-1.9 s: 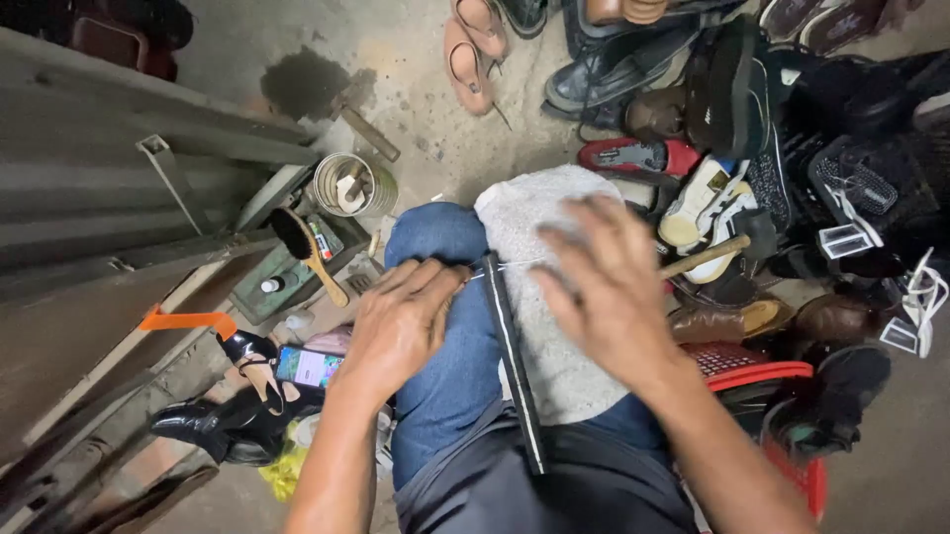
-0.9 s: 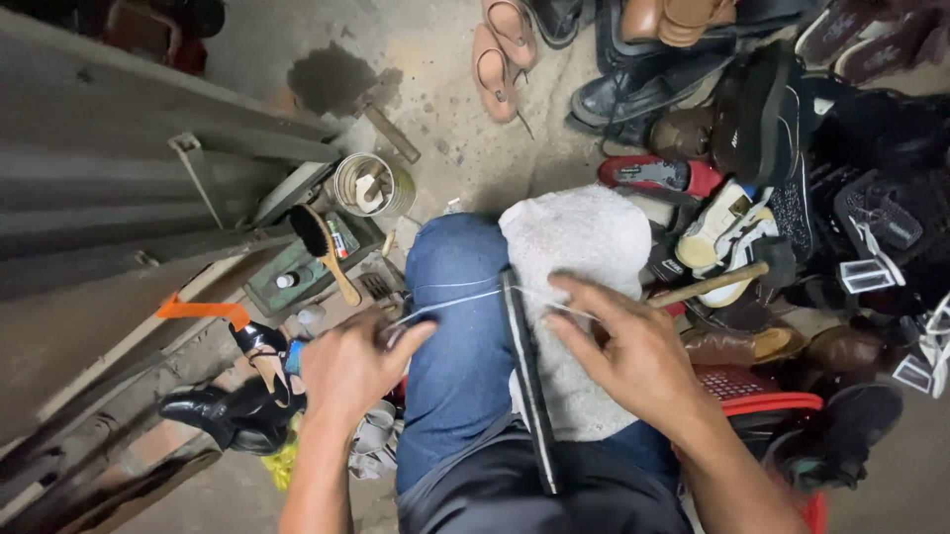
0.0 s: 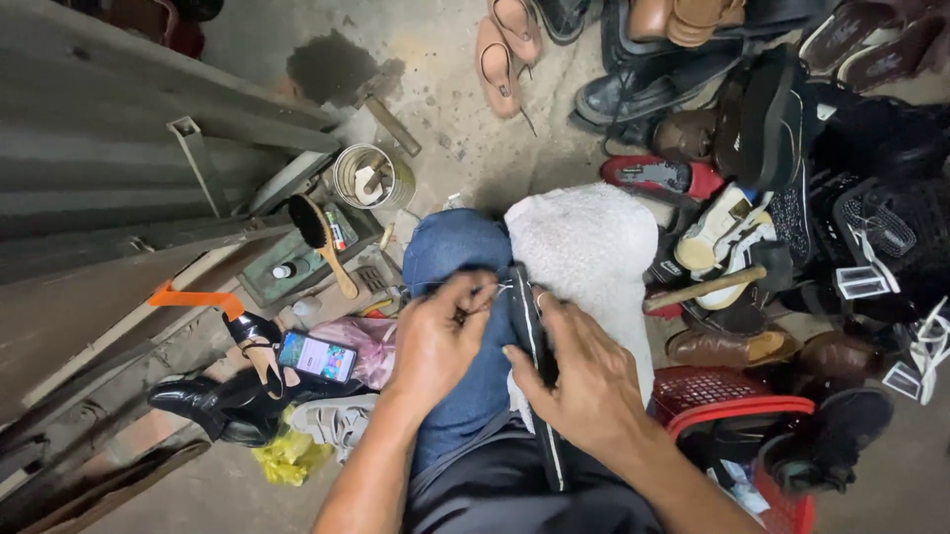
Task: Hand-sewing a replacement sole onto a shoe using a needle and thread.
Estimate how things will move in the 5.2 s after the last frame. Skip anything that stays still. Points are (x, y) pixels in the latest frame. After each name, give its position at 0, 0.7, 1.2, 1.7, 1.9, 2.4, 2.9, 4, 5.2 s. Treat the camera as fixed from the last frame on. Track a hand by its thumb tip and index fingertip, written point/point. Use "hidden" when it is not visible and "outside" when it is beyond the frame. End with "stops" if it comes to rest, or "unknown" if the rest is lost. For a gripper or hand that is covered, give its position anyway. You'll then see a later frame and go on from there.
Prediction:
black shoe sole with white stitching: (537, 377) (543, 376) (538, 385) (548, 394) (544, 390) (533, 384) (533, 384) (545, 369) (549, 378)
sewing awl needle: (463, 313) (479, 314) (496, 324) (505, 323) (422, 383) (463, 360) (499, 340) (474, 314) (508, 313)
white thread: (502, 286) (518, 297) (501, 300) (524, 298) (500, 314) (464, 304) (485, 290) (477, 286) (477, 286)
left hand: (483, 305)/(491, 280) (500, 314)/(515, 298) (496, 308)/(475, 316) (520, 316)/(517, 304) (466, 388)/(438, 396) (248, 370)/(239, 368) (495, 318)/(506, 302) (466, 357)/(471, 308) (462, 345)/(500, 330)
right hand: (512, 351)/(538, 299) (527, 346)/(549, 294) (528, 353)/(546, 305) (540, 365)/(559, 316) (534, 359)/(554, 315) (676, 310)/(682, 312) (547, 313)/(545, 275) (536, 351)/(539, 298) (535, 356)/(548, 312)

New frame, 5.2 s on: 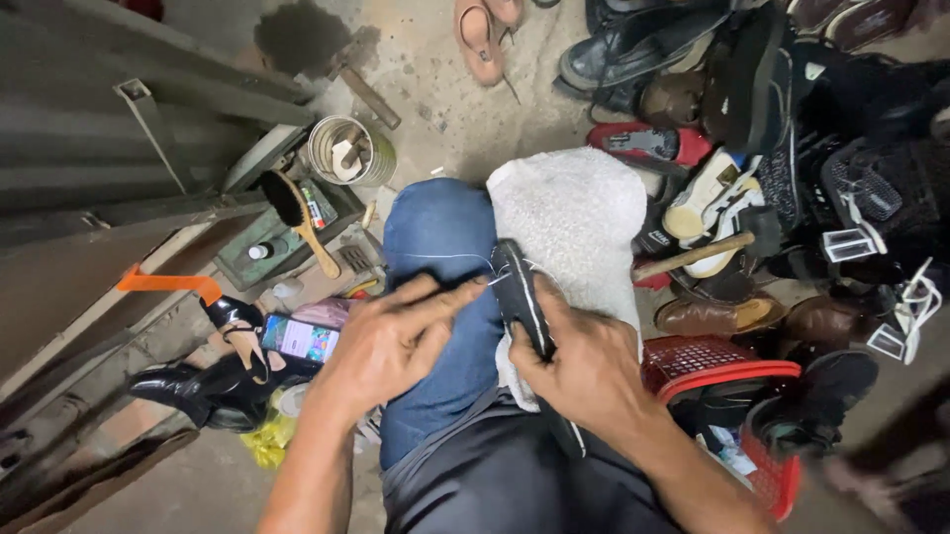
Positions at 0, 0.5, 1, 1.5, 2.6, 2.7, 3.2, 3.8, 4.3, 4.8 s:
black shoe sole with white stitching: (536, 347) (519, 342) (517, 350) (517, 352) (531, 344) (538, 340) (531, 340) (533, 340) (539, 334) (543, 333)
sewing awl needle: (491, 280) (501, 259) (493, 262) (492, 267) (472, 280) (472, 282) (497, 258) (459, 280) (450, 285) (465, 278)
white thread: (463, 258) (463, 258) (463, 258) (521, 284) (466, 256) (467, 255) (482, 261) (545, 276) (488, 259) (438, 251)
left hand: (445, 316)/(484, 299) (456, 272)/(497, 269) (476, 281)/(480, 285) (483, 281)/(481, 282) (457, 293)/(447, 296) (454, 295)/(449, 294) (490, 265)/(486, 261) (477, 276)/(478, 258) (468, 276)/(465, 269) (505, 255)/(507, 266)
right hand: (521, 325)/(534, 280) (500, 316)/(517, 271) (532, 268)/(524, 240) (535, 322)/(523, 311) (506, 325)/(525, 293) (521, 317)/(532, 290) (509, 315)/(532, 255) (553, 321)/(564, 284) (523, 322)/(543, 258) (520, 319)/(538, 254)

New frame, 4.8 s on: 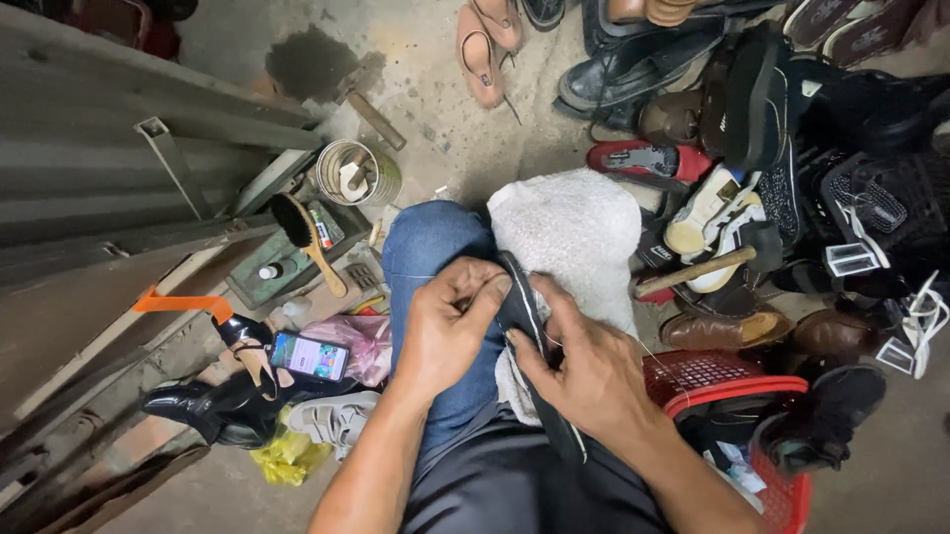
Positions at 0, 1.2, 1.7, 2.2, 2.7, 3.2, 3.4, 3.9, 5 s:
black shoe sole with white stitching: (539, 356) (537, 353) (550, 368) (550, 369) (559, 370) (567, 374) (569, 376) (534, 379) (525, 380)
sewing awl needle: (463, 303) (459, 306) (491, 328) (492, 354) (488, 336) (482, 310) (503, 314) (410, 318) (463, 333)
white thread: (438, 276) (486, 289) (502, 289) (513, 316) (508, 320) (511, 301) (523, 301) (468, 315) (540, 298)
left hand: (501, 280)/(504, 291) (459, 296)/(445, 325) (486, 319)/(483, 283) (501, 365)/(506, 349) (498, 349)/(476, 349) (485, 304)/(474, 309) (515, 318)/(505, 272) (405, 325)/(410, 359) (471, 322)/(483, 310)
right hand: (517, 341)/(535, 277) (522, 329)/(533, 274) (541, 341)/(565, 282) (539, 340)/(564, 283) (546, 343)/(571, 287) (561, 350)/(589, 289) (562, 351)/(592, 291) (516, 345)/(533, 290) (628, 281)/(637, 301)

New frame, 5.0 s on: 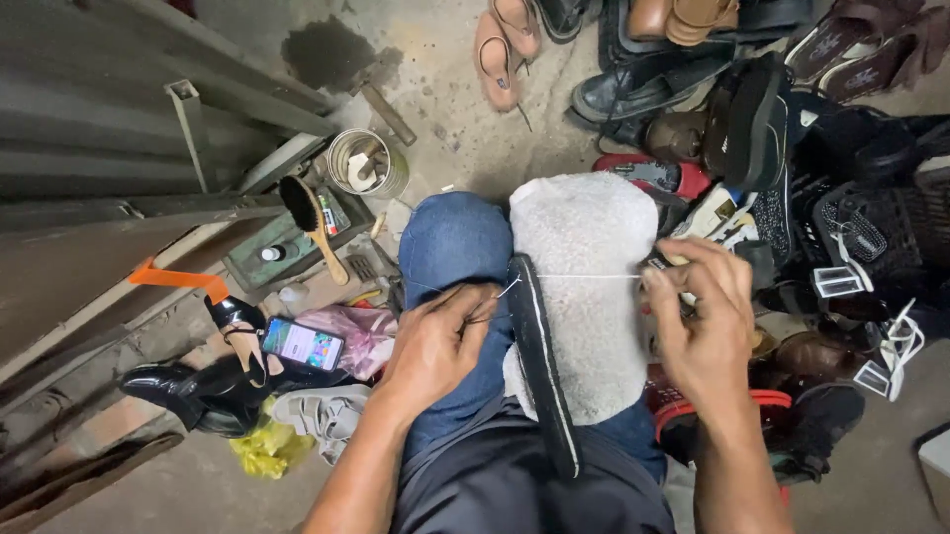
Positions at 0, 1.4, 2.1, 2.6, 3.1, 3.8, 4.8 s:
black shoe sole with white stitching: (542, 366) (583, 359) (581, 357) (548, 357) (538, 357) (517, 366) (504, 370)
sewing awl needle: (482, 317) (556, 295) (555, 295) (508, 292) (515, 275) hidden hidden
white thread: (579, 276) (509, 260) (509, 260) (509, 260) (509, 260) hidden (482, 325)
left hand: (491, 306)/(503, 296) (515, 341)/(546, 294) (507, 337)/(543, 294) (457, 325)/(498, 298) (480, 295)/(521, 290) (502, 303)/(507, 291) (496, 308)/(494, 306)
right hand: (649, 275)/(655, 295) (576, 348)/(563, 300) (576, 350)/(571, 285) (528, 350)/(546, 291) (526, 337)/(540, 290) (576, 343)/(564, 336) (595, 341)/(579, 340)

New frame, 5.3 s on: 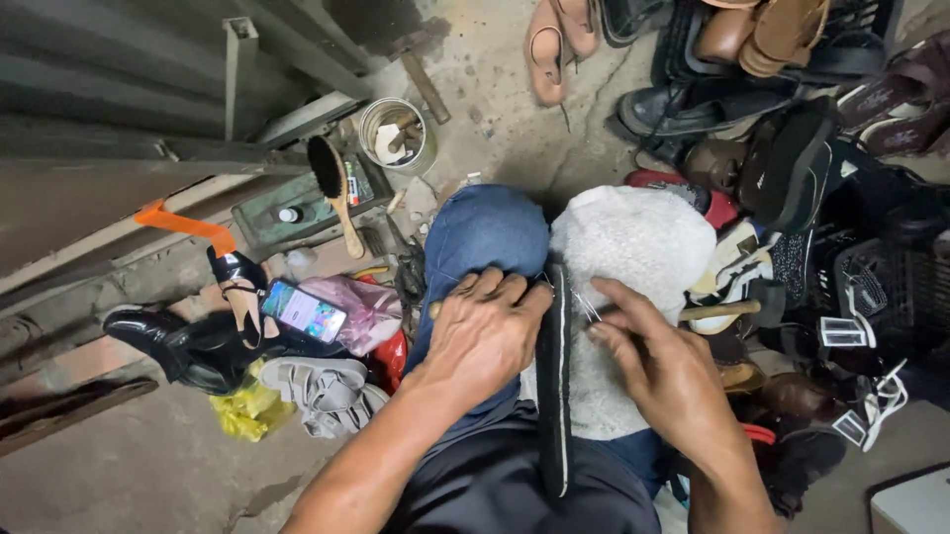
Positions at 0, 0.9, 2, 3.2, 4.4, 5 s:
black shoe sole with white stitching: (554, 378) (578, 373) (576, 387) (567, 381) (589, 374) (592, 371)
sewing awl needle: hidden (487, 312) (547, 310) (546, 350) (584, 314) (576, 314)
white thread: (585, 307) (556, 270) (560, 286) (564, 304) (530, 295) (530, 295)
left hand: (532, 311)/(535, 303) (507, 317)/(490, 330) (554, 318)/(553, 309) (539, 325)/(553, 316) (533, 352)/(573, 315) (526, 348)/(567, 312)
right hand: (603, 334)/(594, 281) (642, 392)/(632, 397) (566, 376)/(594, 306) (704, 334)/(667, 334) (597, 375)/(599, 332) (594, 372)/(600, 326)

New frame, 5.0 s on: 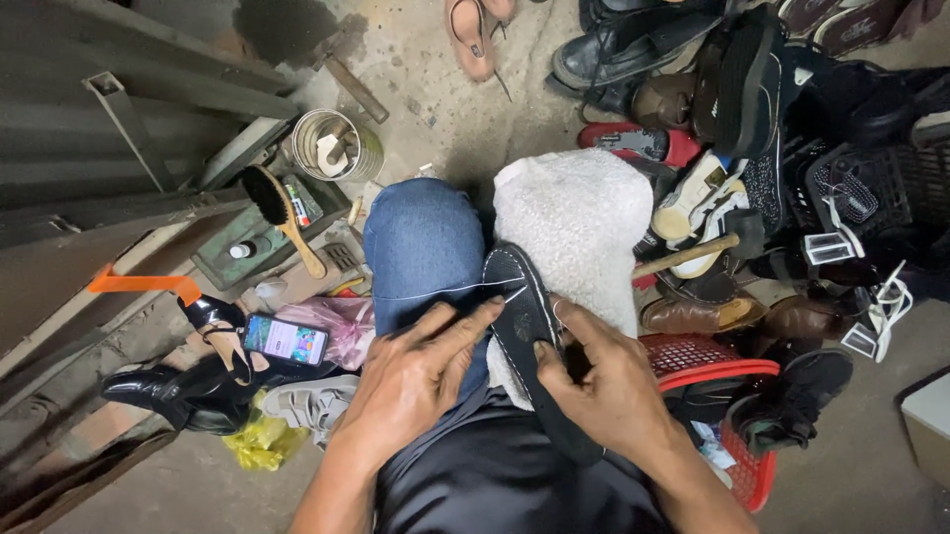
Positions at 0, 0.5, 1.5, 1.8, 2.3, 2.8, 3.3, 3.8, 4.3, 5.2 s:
black shoe sole with white stitching: (540, 352) (527, 359) (514, 368) (510, 365) (505, 367) (512, 363) stops
sewing awl needle: (509, 298) (486, 294) (488, 289) (486, 286) (468, 298) (419, 316) (481, 327) (466, 339) (324, 365) (472, 353)
white thread: (457, 289) (457, 289) (457, 289) (515, 303) (512, 291) (457, 289) (467, 281) (480, 297) (440, 307) (544, 286)
left hand: (465, 343)/(498, 299) (439, 333)/(476, 301) (474, 305)/(488, 298) (472, 294)/(477, 300) (473, 318)/(458, 308) (440, 317)/(407, 333) (477, 321)/(476, 290) (467, 315)/(443, 344) (366, 374)/(362, 369) (467, 328)/(484, 309)
right hand: (544, 351)/(544, 303) (509, 352)/(518, 309) (553, 286)/(553, 250) (544, 363)/(529, 358) (534, 316)/(515, 267) (552, 367)/(555, 376) (491, 357)/(515, 265) (503, 350)/(517, 293) (547, 335)/(554, 323) (590, 284)/(607, 310)

